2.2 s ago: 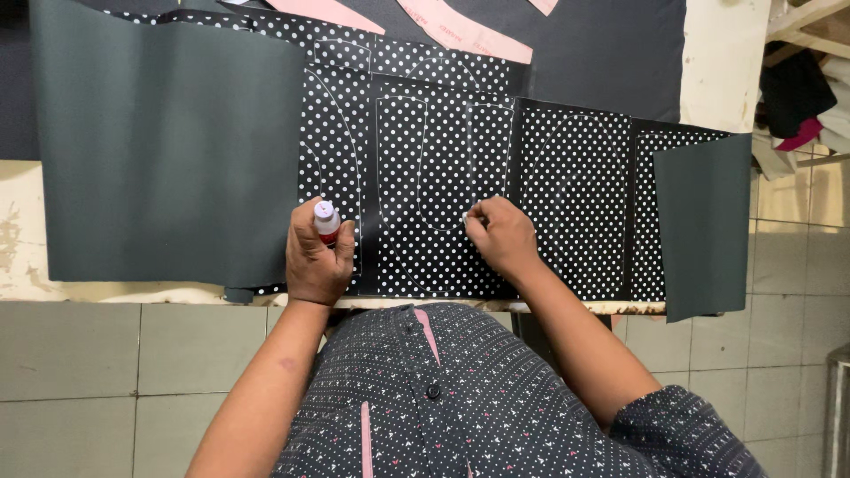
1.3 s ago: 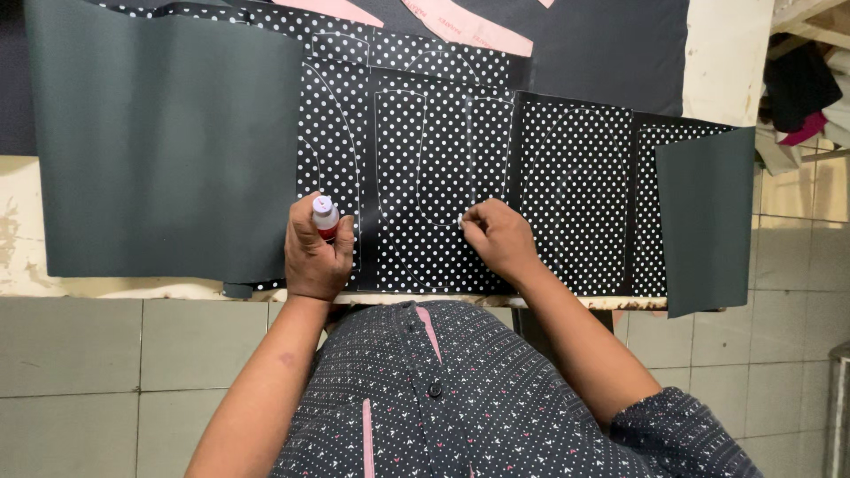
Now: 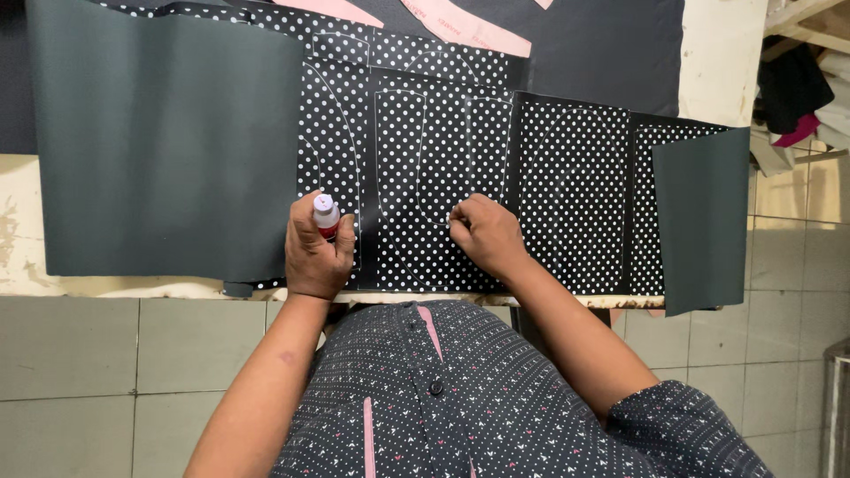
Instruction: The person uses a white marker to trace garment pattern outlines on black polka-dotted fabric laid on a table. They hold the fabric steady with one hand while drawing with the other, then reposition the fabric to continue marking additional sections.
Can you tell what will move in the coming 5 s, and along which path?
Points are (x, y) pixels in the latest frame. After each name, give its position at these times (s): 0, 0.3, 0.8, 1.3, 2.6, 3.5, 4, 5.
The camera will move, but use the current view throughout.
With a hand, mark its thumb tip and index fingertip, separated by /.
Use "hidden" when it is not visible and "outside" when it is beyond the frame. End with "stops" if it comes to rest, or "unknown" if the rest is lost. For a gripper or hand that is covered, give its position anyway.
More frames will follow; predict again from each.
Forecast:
small bottle with red label and white cap: (327, 216) (328, 216) (328, 216) (330, 216) (330, 215) (332, 215) (327, 210) (316, 192)
small white wad of cloth: (452, 219) (451, 217) (444, 221) (444, 221) (440, 230) (446, 221) (491, 218) (443, 216)
left hand: (353, 212)/(317, 185) (354, 212)/(319, 184) (354, 212)/(321, 186) (354, 213)/(322, 186) (355, 213)/(324, 186) (357, 214)/(323, 189) (356, 211)/(320, 181) (342, 202)/(316, 168)
right hand: (454, 222)/(457, 222) (455, 221)/(458, 221) (447, 226)/(450, 225) (448, 219)/(453, 219) (445, 234)/(442, 225) (446, 223)/(451, 221) (494, 219)/(494, 218) (444, 215)/(448, 213)

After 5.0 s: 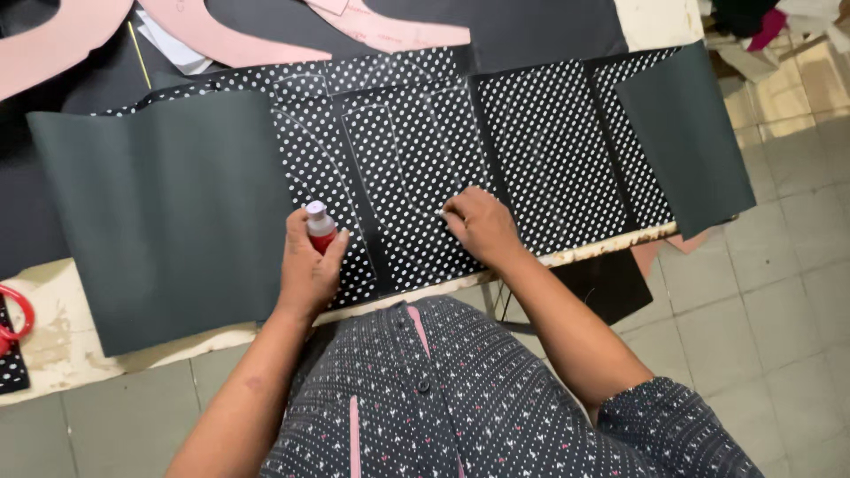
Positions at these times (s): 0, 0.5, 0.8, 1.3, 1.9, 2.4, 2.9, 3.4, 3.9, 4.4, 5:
small bottle with red label and white cap: (320, 226) (337, 237) (336, 239) (338, 239) (338, 239) (338, 242) (338, 241) (349, 244) (368, 251) (338, 248) (338, 258)
small white wad of cloth: (444, 214) (445, 219) (444, 217) (449, 211) (439, 218) (437, 214) (466, 202) (466, 224) (404, 241) (394, 247) (374, 246)
left hand: (346, 228)/(314, 204) (356, 254)/(338, 222) (357, 254)/(339, 223) (358, 255)/(341, 225) (358, 257)/(340, 226) (357, 259)/(340, 229) (358, 259)/(340, 228) (361, 268)/(354, 233) (366, 271)/(377, 233) (362, 263)/(354, 236) (362, 260)/(349, 250)
right hand: (444, 212)/(447, 210) (448, 221)/(452, 220) (448, 222)/(450, 222) (454, 212)/(456, 211) (442, 221)/(445, 219) (441, 216)/(443, 215) (470, 201)/(476, 203) (472, 229)/(465, 215) (407, 245)/(407, 238) (409, 248)/(395, 230) (393, 255)/(381, 239)

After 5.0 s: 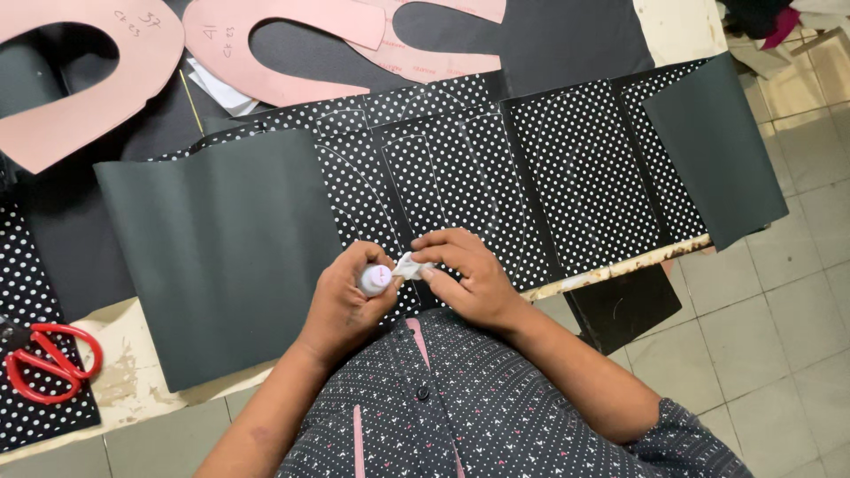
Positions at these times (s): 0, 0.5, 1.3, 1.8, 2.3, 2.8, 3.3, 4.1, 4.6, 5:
small bottle with red label and white cap: (375, 280) (373, 281) (380, 272) (390, 282) (386, 269) (388, 260) (281, 266) (282, 276) (289, 275) (290, 275)
small white wad of cloth: (409, 267) (402, 278) (418, 253) (425, 259) (426, 250) (413, 262) (458, 266) (455, 231) stops
left hand: (397, 282)/(384, 273) (399, 284)/(387, 276) (399, 279)/(380, 251) (406, 300)/(398, 267) (401, 283)/(386, 253) (384, 267)/(395, 248) (309, 257)/(280, 245) (311, 265)/(267, 264) (316, 262)/(275, 263) (315, 263)/(276, 263)
right hand: (427, 275)/(416, 260) (416, 292)/(417, 287) (427, 268)/(421, 258) (428, 266)/(421, 263) (439, 258)/(427, 247) (423, 267)/(413, 262) (461, 267)/(457, 264) (458, 235)/(460, 234) (465, 224)/(464, 223) (461, 223)/(462, 223)

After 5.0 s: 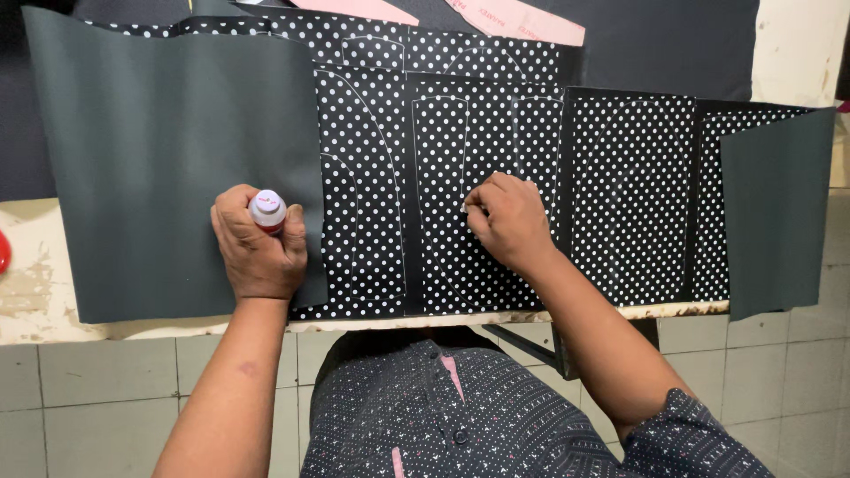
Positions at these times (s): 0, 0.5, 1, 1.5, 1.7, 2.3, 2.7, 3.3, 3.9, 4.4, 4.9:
small bottle with red label and white cap: (268, 211) (272, 210) (273, 211) (273, 212) (272, 212) (274, 212) (276, 215) (281, 214) stops
small white wad of cloth: (465, 207) (468, 203) (467, 187) (472, 174) (463, 177) (469, 179) (468, 157) (482, 140) (470, 157) (475, 148) (483, 128)
right hand: (470, 206)/(471, 206) (473, 200)/(475, 200) (473, 190)/(475, 191) (476, 175)/(478, 173) (469, 178)/(470, 178) (478, 174)/(479, 175) (473, 158)/(474, 158) (486, 140)/(488, 140) (478, 150)/(480, 151) (481, 143)/(482, 144) (487, 128)/(489, 126)

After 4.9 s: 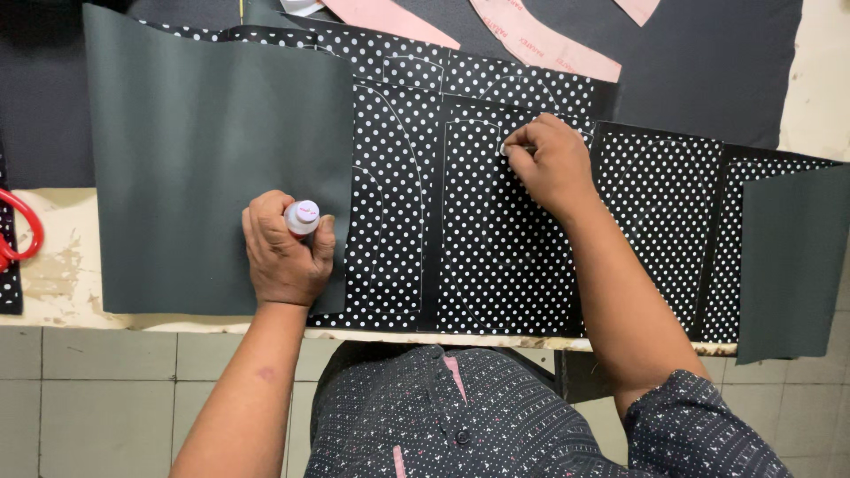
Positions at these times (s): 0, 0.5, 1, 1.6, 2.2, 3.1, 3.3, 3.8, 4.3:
small white wad of cloth: (505, 150) (498, 146) (501, 137) (502, 133) (496, 160) (487, 196) (488, 203) (484, 218) (489, 248)
right hand: (509, 150)/(510, 149) (505, 145)/(506, 144) (508, 136)/(509, 135) (510, 134)/(511, 135) (504, 158)/(502, 157) (494, 194)/(494, 194) (496, 202)/(495, 201) (491, 219)/(490, 220) (494, 246)/(496, 249)

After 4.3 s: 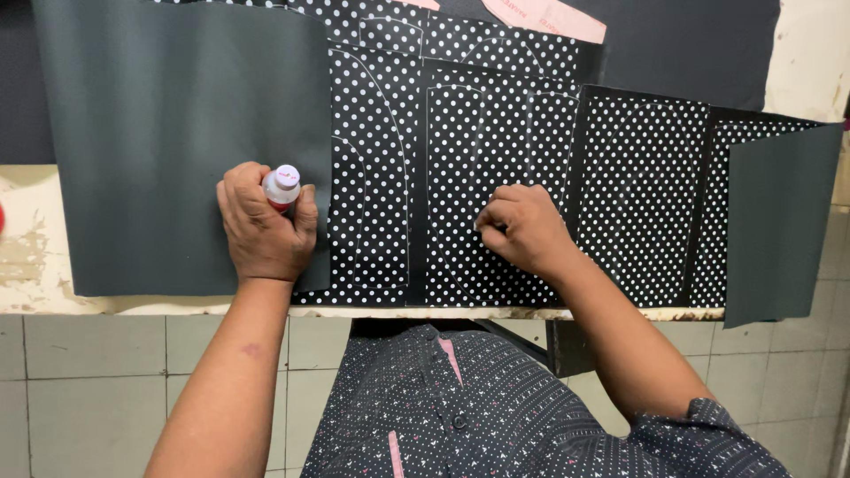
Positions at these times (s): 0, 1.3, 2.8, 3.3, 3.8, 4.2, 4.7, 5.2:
small bottle with red label and white cap: (280, 187) (266, 185) (267, 173) (281, 161) (326, 220) (302, 237) (287, 243) (284, 241)
small white wad of cloth: (478, 226) (485, 237) (501, 277) (463, 283) (500, 243) (672, 258) hidden hidden
left hand: (312, 185)/(266, 170) (300, 184)/(255, 174) (299, 166)/(257, 145) (316, 166)/(282, 137) (346, 234)/(330, 206) (325, 245)/(301, 222) (311, 250)/(287, 228) (308, 248)/(282, 224)
right hand: (483, 224)/(485, 226) (488, 241)/(491, 241) (509, 275)/(503, 262) (468, 281)/(464, 274) (489, 247)/(491, 228) (713, 260)/(681, 267) unknown

